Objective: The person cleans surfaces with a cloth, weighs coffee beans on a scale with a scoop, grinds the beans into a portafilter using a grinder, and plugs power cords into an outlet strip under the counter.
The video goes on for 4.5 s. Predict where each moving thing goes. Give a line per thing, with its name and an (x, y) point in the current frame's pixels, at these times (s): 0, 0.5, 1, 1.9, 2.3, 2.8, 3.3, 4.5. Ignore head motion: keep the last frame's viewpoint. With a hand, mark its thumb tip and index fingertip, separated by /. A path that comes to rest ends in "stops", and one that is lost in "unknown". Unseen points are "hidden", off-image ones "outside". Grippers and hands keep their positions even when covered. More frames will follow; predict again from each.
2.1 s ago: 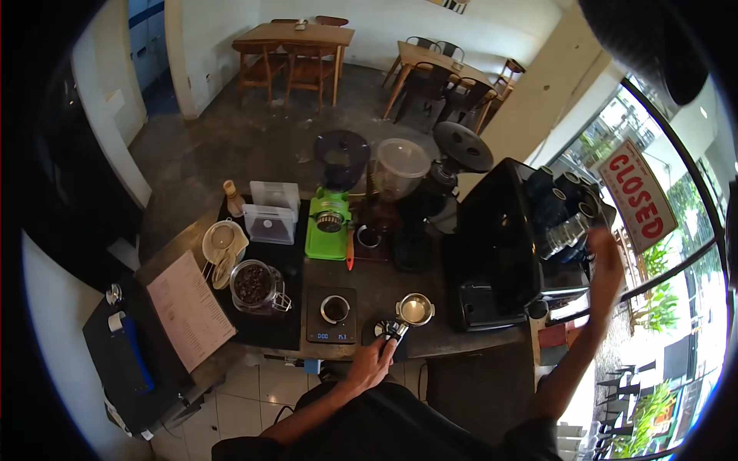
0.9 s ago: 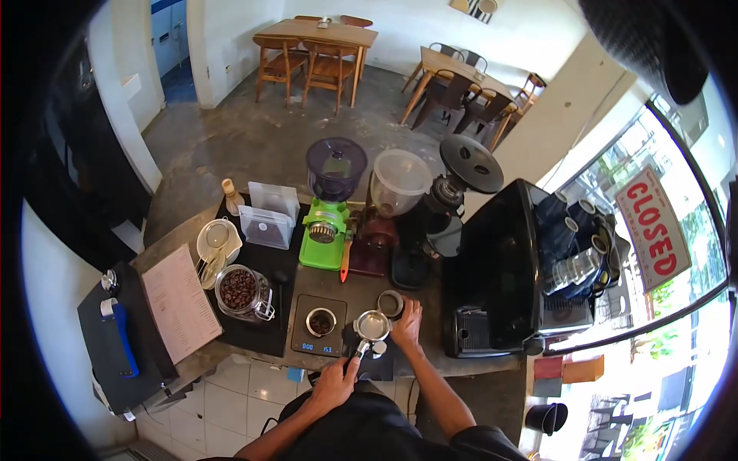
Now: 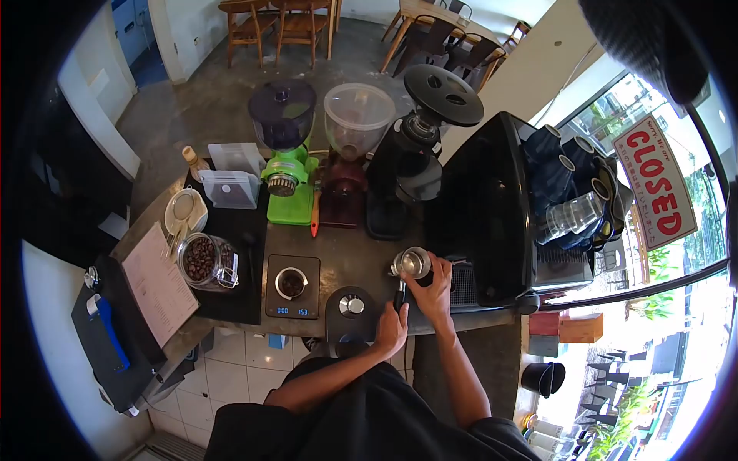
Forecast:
small steel dosing cup: (291, 282) (291, 282) (291, 282) (290, 294) (301, 297) (294, 304) (299, 269) (286, 78)
translucent round hopper lid: (359, 106) (359, 106) (359, 106) (359, 106) (359, 106) (359, 106) (359, 106) (358, 61)
left hand: (407, 305)/(396, 307) (409, 298)/(398, 301) (408, 305)/(394, 300) (300, 314)/(281, 289) (309, 313)/(293, 285) (313, 312)/(303, 294) (309, 282)/(292, 252) (296, 103)/(273, 64)
right hand: (406, 275)/(430, 253) (401, 271)/(422, 250) (397, 272)/(420, 251) (275, 321)/(282, 277) (283, 318)/(286, 278) (288, 294)/(286, 283) (286, 267)/(288, 234) (367, 65)/(379, 60)

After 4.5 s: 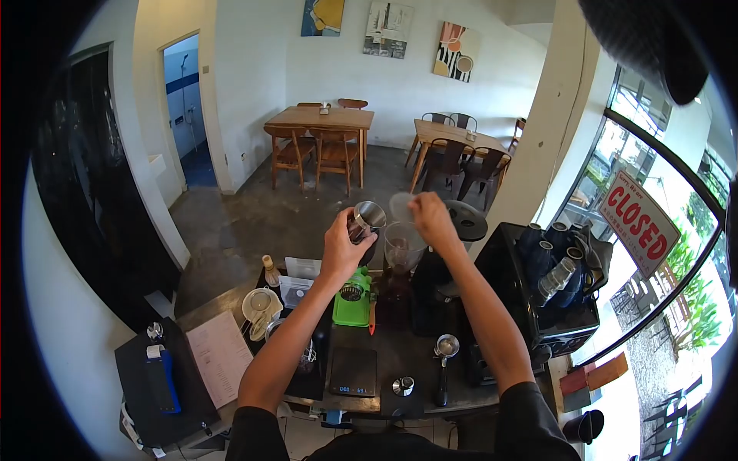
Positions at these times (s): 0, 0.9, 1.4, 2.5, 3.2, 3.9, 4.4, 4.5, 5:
steel portafilter with black handle: (445, 357) (445, 357) (445, 357) (445, 357) (445, 357) (441, 354) (392, 323) (391, 320) (387, 316)
metal dosing ring: (447, 345) (447, 345) (447, 345) (447, 345) (447, 345) (442, 342) (392, 310) (391, 307) (388, 306)
small steel dosing cup: (366, 219) (401, 208) (406, 205) (355, 344) (354, 364) stops
translucent round hopper lid: (404, 206) (464, 202) (466, 205) (403, 235) stops
left hand: (375, 235)/(360, 210) (385, 213)/(399, 193) (391, 205)/(407, 189) (368, 356)/(352, 338) (365, 373)/(349, 357) (374, 375)/(364, 361) (388, 334)/(391, 347) (381, 330)/(391, 344) (381, 328)/(389, 346)
right hand: (410, 209)/(417, 205) (474, 198)/(479, 198) (476, 203)/(479, 202) (407, 230)/(408, 224) (443, 276)/(445, 262) (431, 372)/(439, 374) (386, 341)/(392, 343) (385, 337)/(392, 337) (412, 300)/(403, 297)

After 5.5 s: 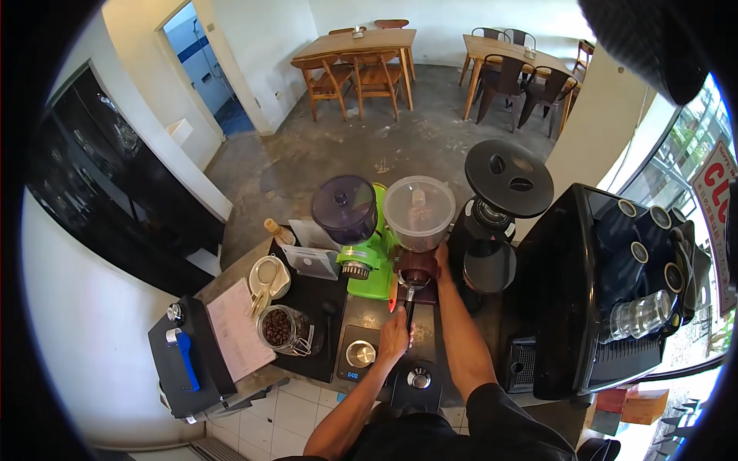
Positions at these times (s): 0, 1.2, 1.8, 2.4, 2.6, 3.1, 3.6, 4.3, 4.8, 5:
steel portafilter with black handle: (412, 289) (413, 290) (413, 289) (420, 313) (441, 322) (483, 344) (480, 342) stops
metal dosing ring: (414, 278) (415, 276) (416, 276) (421, 301) (444, 309) (490, 331) stops
left hand: (400, 306)/(413, 329) (401, 305)/(412, 328) (401, 305)/(413, 328) (404, 333)/(427, 357) (424, 345)/(437, 357) (436, 383)/(438, 380) (425, 423)/(427, 424) (477, 433)/(477, 426) (508, 367)/(514, 358) unknown
right hand: (431, 233)/(430, 226) (443, 227)/(424, 227) (441, 228)/(424, 230) (416, 334)/(429, 339) (423, 344)/(442, 345) (467, 366)/(469, 357) (469, 362)/(467, 354) (510, 431)/(516, 426) (516, 394)/(525, 386) (516, 389)/(525, 384)

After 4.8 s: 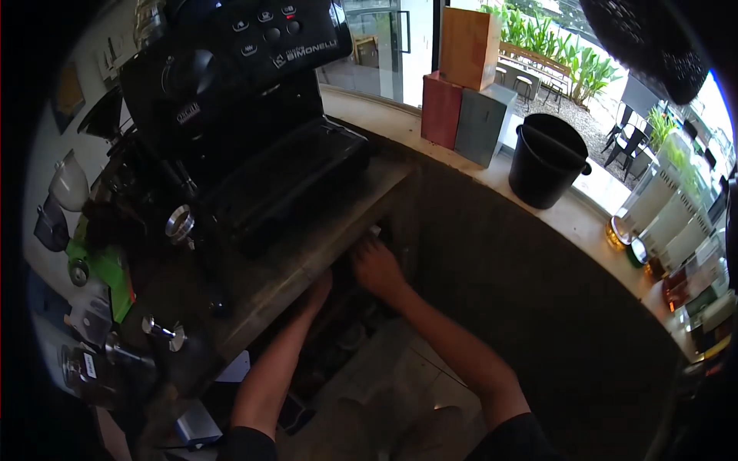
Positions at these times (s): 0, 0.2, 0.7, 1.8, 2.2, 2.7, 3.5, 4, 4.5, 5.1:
right hand: (356, 267)/(353, 249) (344, 261)/(342, 244) (340, 254)/(342, 240) (308, 228)/(302, 206) (311, 230)/(306, 207) (306, 227)/(302, 202) (305, 230)/(299, 205) (304, 230)/(300, 205) (303, 223)/(300, 199) (303, 230)/(300, 204)

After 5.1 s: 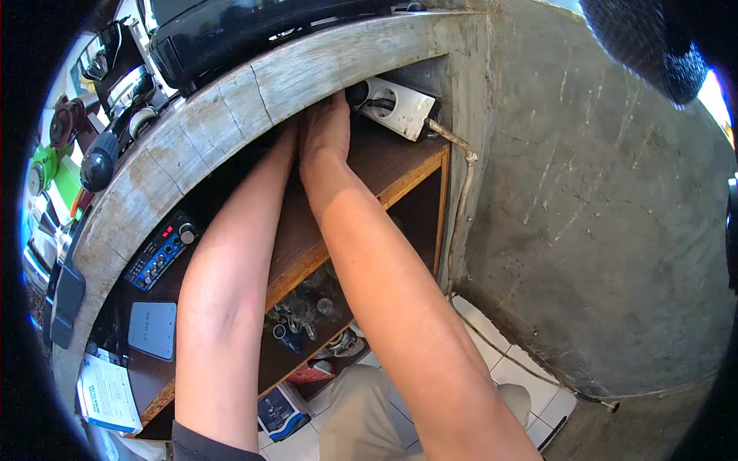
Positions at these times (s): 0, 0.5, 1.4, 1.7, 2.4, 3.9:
right hand: (304, 118)/(303, 81) (309, 113)/(302, 82) (307, 123)/(303, 88) (311, 119)/(306, 83) (357, 127)/(387, 78) (375, 117)/(395, 83)

